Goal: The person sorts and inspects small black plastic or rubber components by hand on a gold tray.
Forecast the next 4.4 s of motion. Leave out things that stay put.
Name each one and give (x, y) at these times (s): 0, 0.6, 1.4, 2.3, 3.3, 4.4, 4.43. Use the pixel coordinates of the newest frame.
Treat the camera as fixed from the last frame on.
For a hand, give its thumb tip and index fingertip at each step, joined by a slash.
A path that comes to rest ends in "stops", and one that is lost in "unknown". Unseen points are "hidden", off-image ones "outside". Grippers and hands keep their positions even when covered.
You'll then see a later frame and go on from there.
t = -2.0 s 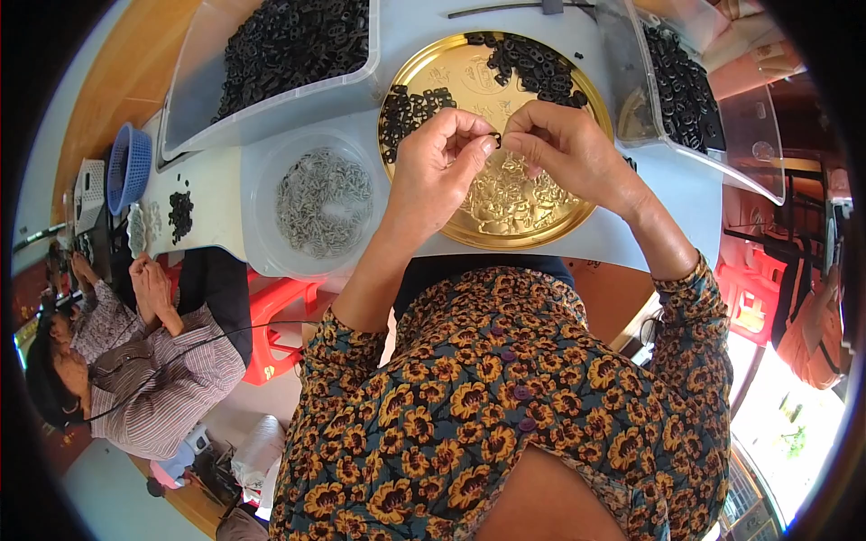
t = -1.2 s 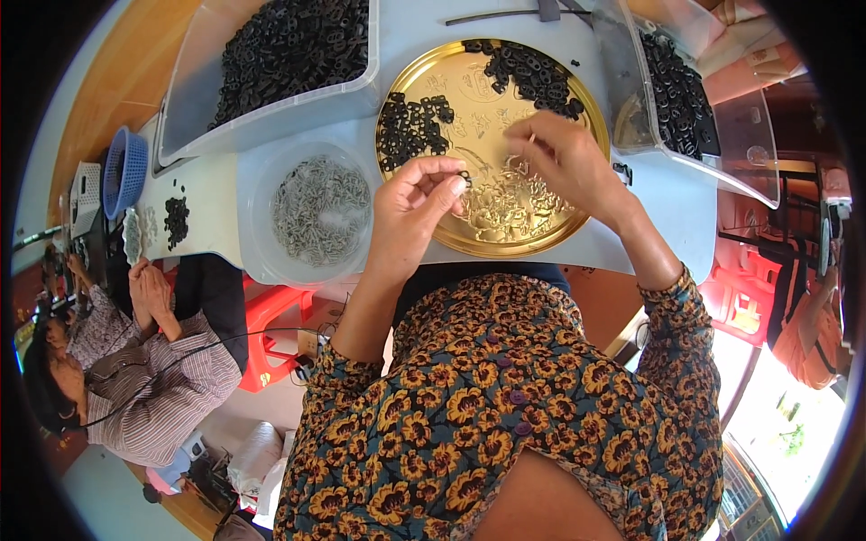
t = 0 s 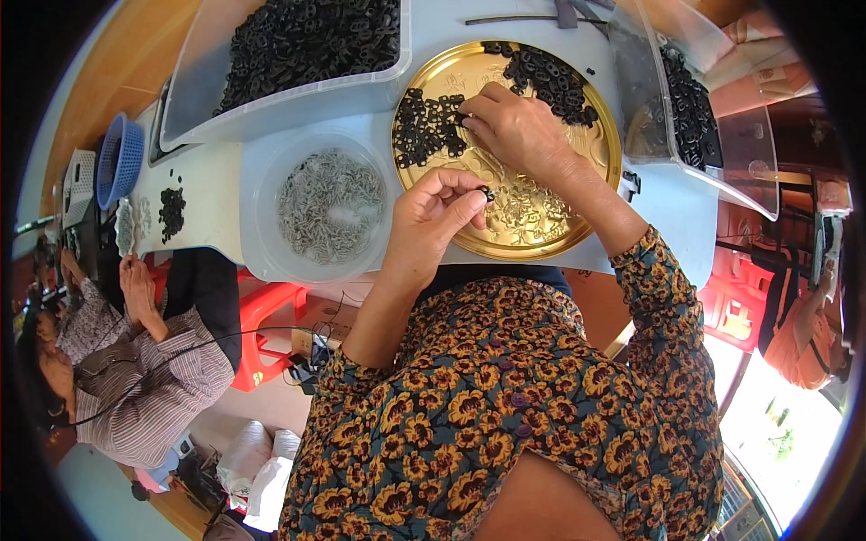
small black plastic insert: (486, 193) (491, 190) (492, 190) (512, 164) (514, 162) (515, 147) (515, 147)
black oval plastic housing: hidden hidden (552, 128) (537, 127) (531, 131) (538, 137) (538, 138)
left hand: (479, 197)/(479, 187) (483, 193)/(484, 182) (484, 194)/(487, 184) (505, 167)/(512, 147) (504, 166)/(509, 145) (509, 147)/(506, 136) (509, 148)/(507, 137)
right hand: (471, 121)/(471, 110) (585, 138)/(587, 115) (559, 138)/(562, 131) (554, 128)/(542, 114) (532, 146)/(528, 119) (554, 150)/(545, 130) (554, 150)/(545, 130)

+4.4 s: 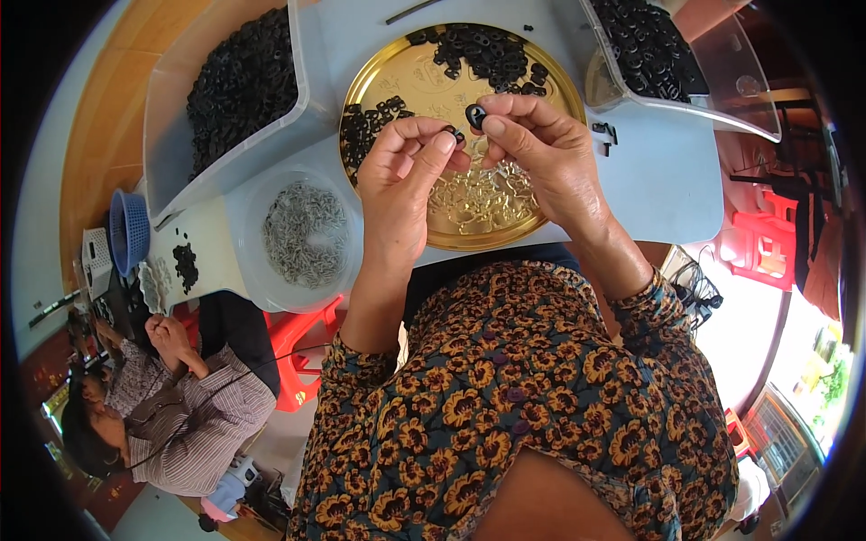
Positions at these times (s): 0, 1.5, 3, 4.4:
small black plastic insert: (453, 134) (462, 135) (437, 158) hidden
black oval plastic housing: (476, 116) (466, 124) (441, 154) hidden
left hand: (446, 137)/(444, 126) (458, 137)/(453, 132) (457, 164)/(455, 136) (430, 180)/(439, 165)
right hand: (496, 124)/(484, 106) (480, 129)/(473, 113) (467, 145)/(450, 103) (462, 83)/(465, 77)

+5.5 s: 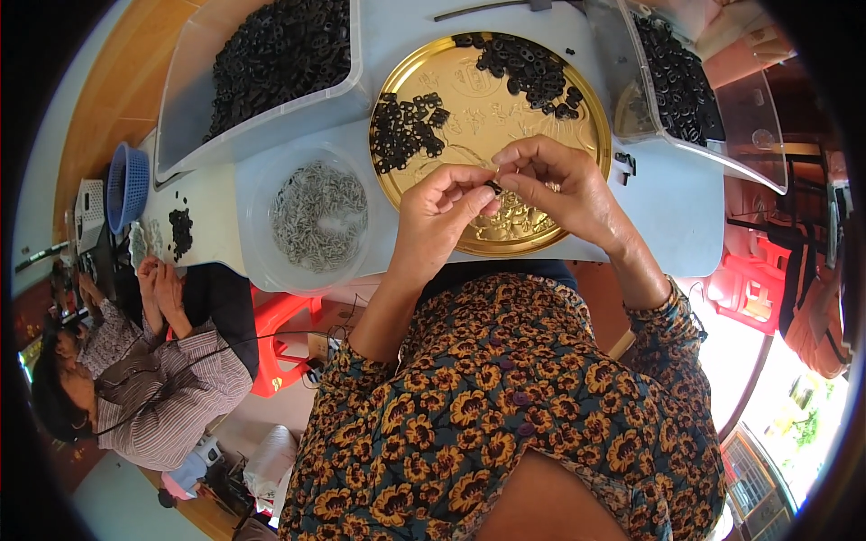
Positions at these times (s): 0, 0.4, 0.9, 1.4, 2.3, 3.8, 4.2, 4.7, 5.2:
small black plastic insert: (492, 187) (458, 187) (445, 155) (450, 141) (472, 146) (473, 134) stops
left hand: (487, 189)/(489, 176) (451, 190)/(451, 180) (436, 159)/(437, 148) (447, 148)/(447, 132) (467, 152)/(472, 134) (470, 139)/(471, 122) stops
right hand: (511, 175)/(505, 160) (493, 126)/(493, 122) (482, 122)/(489, 115) (490, 132)/(481, 119) (494, 147)/(468, 106) (496, 127)/(488, 101) stops

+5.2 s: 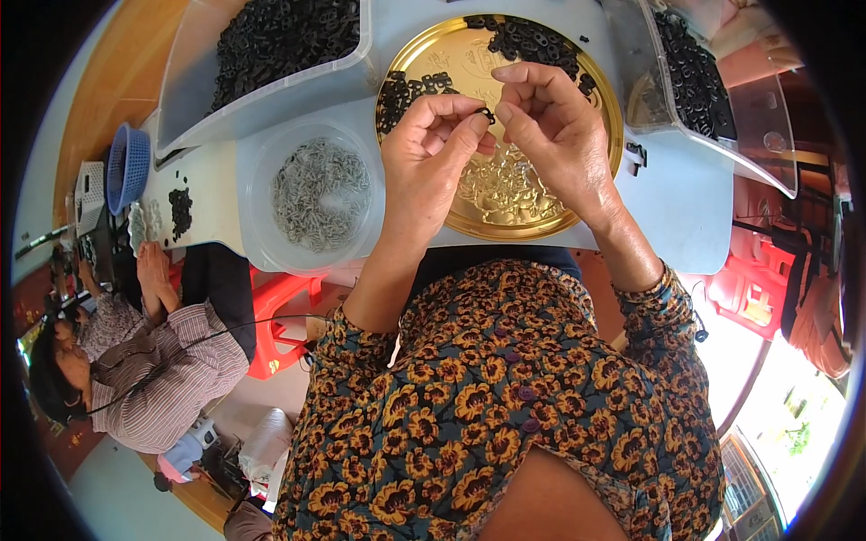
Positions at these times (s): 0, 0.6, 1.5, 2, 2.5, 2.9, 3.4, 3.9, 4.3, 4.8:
small black plastic insert: (486, 115) (487, 119) (495, 130) (479, 130) (462, 138) (465, 137) (465, 124) (473, 126) (480, 130) (473, 124)
black oval plastic housing: hidden hidden (530, 71) (531, 70) (500, 72) (491, 76) (479, 83) (496, 86) (497, 89) (500, 92)
left hand: (483, 121)/(483, 105) (485, 123)/(482, 111) (490, 133)/(493, 121) (477, 134)/(478, 123) (458, 141)/(458, 130) (459, 139)/(461, 128) (460, 126)/(462, 112) (468, 130)/(469, 113) (471, 134)/(472, 115) (463, 128)/(467, 108)
right hand: (507, 109)/(500, 76) (502, 117)/(502, 81) (506, 133)/(506, 131) (530, 91)/(532, 80) (513, 79)/(521, 72) (500, 76)/(502, 68) (490, 91)/(482, 76) (503, 99)/(488, 69) (496, 104)/(488, 71) (502, 103)/(494, 81)

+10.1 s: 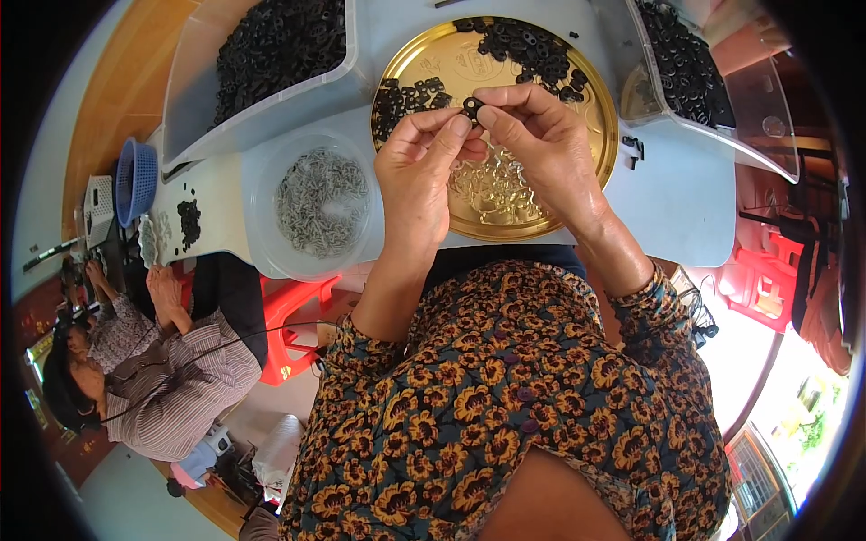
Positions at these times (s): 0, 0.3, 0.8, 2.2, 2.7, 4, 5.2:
small black plastic insert: (471, 120) (475, 121) (473, 131) (489, 121) (488, 132) (484, 135) (482, 154)
black oval plastic housing: (472, 108) (476, 110) (476, 121) (494, 111) (490, 124) (485, 134) (481, 158)
left hand: (458, 120)/(459, 112) (465, 120)/(465, 112) (450, 125)/(465, 122) (484, 127)/(491, 128) (482, 136)/(475, 113) (479, 150)/(488, 116) (475, 173)/(477, 130)
right hand: (488, 114)/(479, 100) (492, 118)/(483, 104) (499, 120)/(483, 95) (513, 115)/(505, 102) (516, 118)/(495, 95) (515, 136)/(508, 87) (520, 155)/(503, 98)

